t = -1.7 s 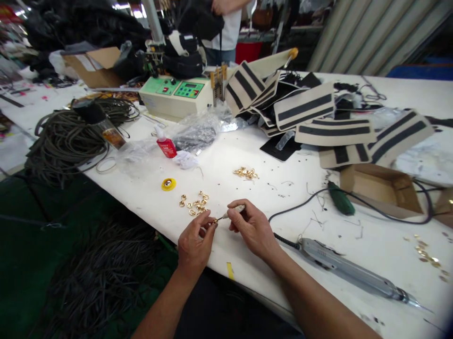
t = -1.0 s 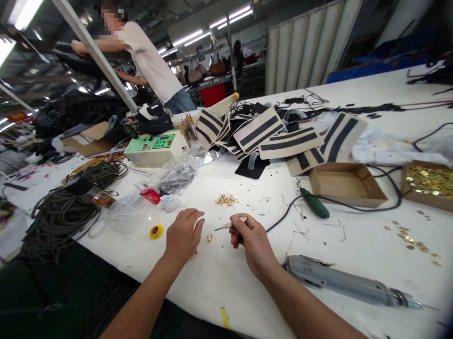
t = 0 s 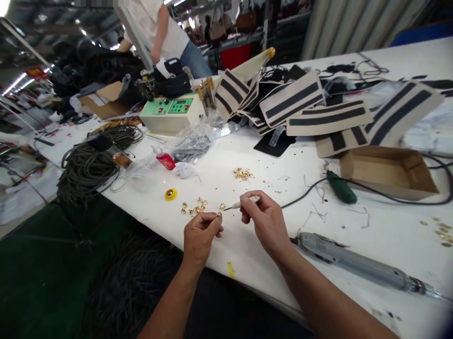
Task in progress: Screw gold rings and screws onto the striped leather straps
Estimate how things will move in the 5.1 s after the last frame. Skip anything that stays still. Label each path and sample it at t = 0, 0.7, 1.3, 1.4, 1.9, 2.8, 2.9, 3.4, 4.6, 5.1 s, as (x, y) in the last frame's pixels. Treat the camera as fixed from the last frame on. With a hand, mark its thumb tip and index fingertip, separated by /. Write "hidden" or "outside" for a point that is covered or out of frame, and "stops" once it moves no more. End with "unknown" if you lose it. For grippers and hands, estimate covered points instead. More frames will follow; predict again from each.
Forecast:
small white-handled screwdriver: (241, 203) (235, 209) (233, 209) (232, 209) (253, 192) (253, 193) (248, 197) (242, 204) (240, 207) (252, 192)
gold ring: (219, 216) (220, 217) (216, 217) (213, 213) (221, 205) stops
gold ring: hidden hidden hidden hidden hidden (230, 204) (227, 207) (226, 210) (226, 216) (221, 214)
left hand: (221, 216)/(219, 219) (222, 219)/(220, 221) (215, 219)/(215, 222) (212, 217)/(213, 220) (224, 189)/(225, 187) (231, 204)/(229, 204) (229, 210)/(227, 209) (226, 214)/(225, 211) (228, 218)/(224, 216) (222, 214)/(219, 214)
right hand: (243, 196)/(242, 201) (236, 203)/(237, 208) (231, 206)/(230, 206) (230, 209)/(226, 205) (258, 185)/(253, 192) (258, 187)/(253, 193) (252, 190)/(249, 197) (243, 199)/(242, 205) (234, 203)/(242, 212) (255, 187)/(249, 191)

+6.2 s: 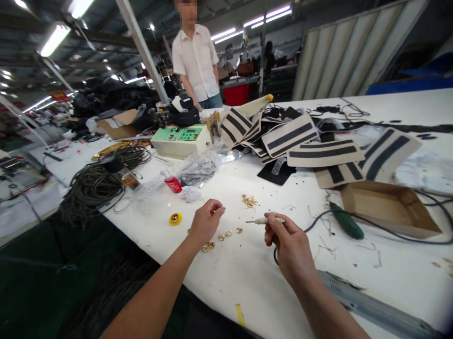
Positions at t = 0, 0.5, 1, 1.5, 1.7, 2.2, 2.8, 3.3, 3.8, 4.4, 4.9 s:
small white-handled screwdriver: (265, 220) (180, 223) (177, 217) (174, 216) (202, 233) (250, 247) (248, 249) (246, 253) (248, 252) (264, 241) (272, 237)
gold ring: (223, 209) (191, 266) (183, 254) (187, 253) (198, 253) (228, 253) (231, 257) (233, 258) (234, 261) (227, 255) (228, 246)
left hand: (222, 209)/(222, 211) (175, 273)/(181, 273) (167, 262)/(171, 263) (173, 262)/(175, 258) (187, 261)/(188, 256) (230, 258)/(223, 253) (234, 262)/(227, 258) (235, 263)/(230, 258) (236, 264)/(233, 260) (229, 255)/(231, 254) (243, 198)/(245, 194)
right hand: (269, 217)/(265, 219) (177, 224)/(178, 221) (174, 218)/(175, 216) (175, 217)/(178, 214) (205, 231)/(207, 227) (251, 245)/(250, 240) (248, 244)/(247, 246) (244, 250)/(245, 250) (242, 251)/(243, 249) (265, 232)/(262, 239) (272, 226)/(267, 235)

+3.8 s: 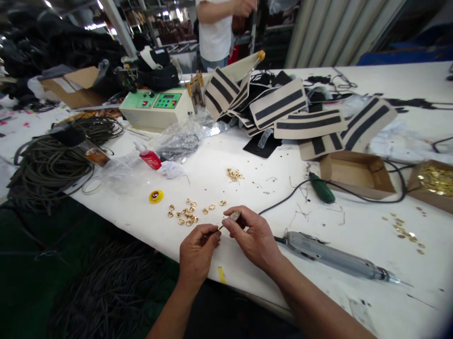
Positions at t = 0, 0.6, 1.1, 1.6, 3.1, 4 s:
small white-handled screwdriver: (231, 219) (246, 207) (254, 203) (253, 204) (236, 220) (229, 222)
gold ring: (218, 230) (211, 225) (213, 216) stops
gold ring: hidden hidden hidden (236, 169) (217, 231) (216, 231)
left hand: (219, 232)/(217, 229) (212, 224)/(215, 223) (228, 170)/(230, 166) (236, 167)/(231, 170) (217, 233)/(215, 226) (218, 235)/(213, 230)
right hand: (224, 219)/(226, 217) (248, 199)/(245, 206) (256, 193)/(250, 202) (254, 194)/(249, 203) (239, 209)/(236, 215) (227, 216)/(228, 219)

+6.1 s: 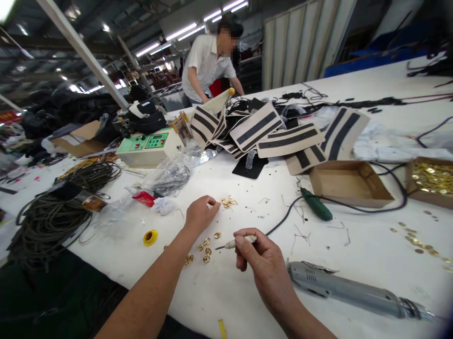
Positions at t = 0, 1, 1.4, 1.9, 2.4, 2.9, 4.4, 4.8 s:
small white-handled screwdriver: (235, 243) (147, 236) (144, 237) (174, 258) (197, 271) (197, 272) (226, 248) (238, 236)
gold ring: (219, 203) (155, 262) (155, 262) (177, 264) (197, 271) (197, 272) (195, 249) (202, 259)
left hand: (217, 204)/(215, 206) (142, 272)/(146, 269) (142, 270)/(148, 268) (169, 279)/(169, 272) (194, 279)/(190, 275) (194, 279)/(190, 277) (195, 251)/(195, 245) (221, 201)/(225, 196)
right hand: (237, 234)/(234, 239) (142, 238)/(145, 235) (141, 239)/(144, 237) (168, 260)/(179, 251) (192, 268)/(199, 268) (193, 270)/(198, 270) (222, 240)/(222, 246) (240, 227)/(236, 235)

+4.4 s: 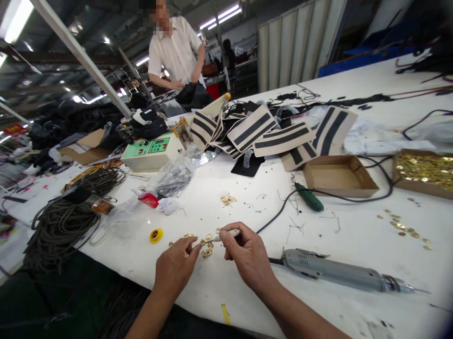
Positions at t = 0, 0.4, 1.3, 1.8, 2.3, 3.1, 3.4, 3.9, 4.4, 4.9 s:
small white-handled screwdriver: (224, 235) (235, 224) (191, 234) (151, 232) (157, 234) (202, 245) (208, 257) stops
gold ring: (198, 243) (205, 252) stops
gold ring: hidden hidden (151, 247) (142, 258) (148, 253) (184, 262) (197, 268) (198, 267) (199, 270) (200, 271)
left hand: (198, 243)/(197, 239) (220, 198)/(224, 193) (150, 247)/(156, 245) (140, 258)/(146, 254) (146, 256)/(149, 253) (182, 267)/(179, 256) (197, 269)/(186, 253) (199, 270)/(188, 252) stops
right hand: (221, 229)/(222, 235) (236, 216)/(233, 225) (189, 233)/(195, 230) (147, 235)/(150, 232) (152, 238)/(153, 235) (198, 250)/(204, 243) (205, 255)/(209, 254) (206, 259)/(209, 258) stops

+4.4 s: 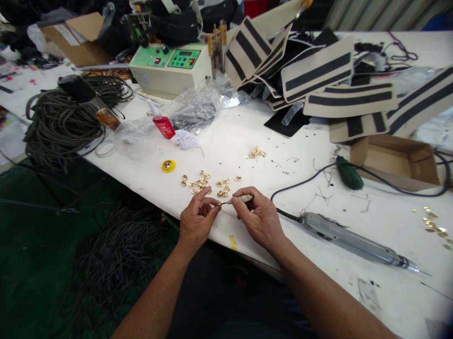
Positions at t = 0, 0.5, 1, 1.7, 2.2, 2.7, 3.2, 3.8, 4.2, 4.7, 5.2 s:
small white-handled screwdriver: (236, 200) (237, 198) (256, 191) (303, 180) (288, 176) (197, 167) (172, 160) (171, 161) (170, 161) (174, 159) (211, 173)
gold ring: hidden hidden hidden (263, 149) (231, 158) (175, 182) (161, 186) (166, 174) (166, 174) (164, 179) (186, 186)
left hand: (219, 206)/(209, 188) (219, 208)/(210, 189) (218, 200)/(214, 195) (264, 150)/(259, 151) (234, 158)/(230, 156) (174, 185)/(176, 179) (153, 185)/(167, 186) (168, 177)/(171, 170) (167, 177)/(170, 170) (160, 179)/(164, 178) (186, 189)/(187, 188)
right hand: (234, 198)/(233, 199) (232, 196)/(232, 197) (259, 187)/(253, 190) (313, 171)/(294, 177) (296, 172)/(284, 173) (191, 165)/(198, 165) (170, 161)/(168, 159) (169, 162)/(169, 162) (167, 163)/(166, 163) (170, 156)/(177, 157) (213, 172)/(215, 171)

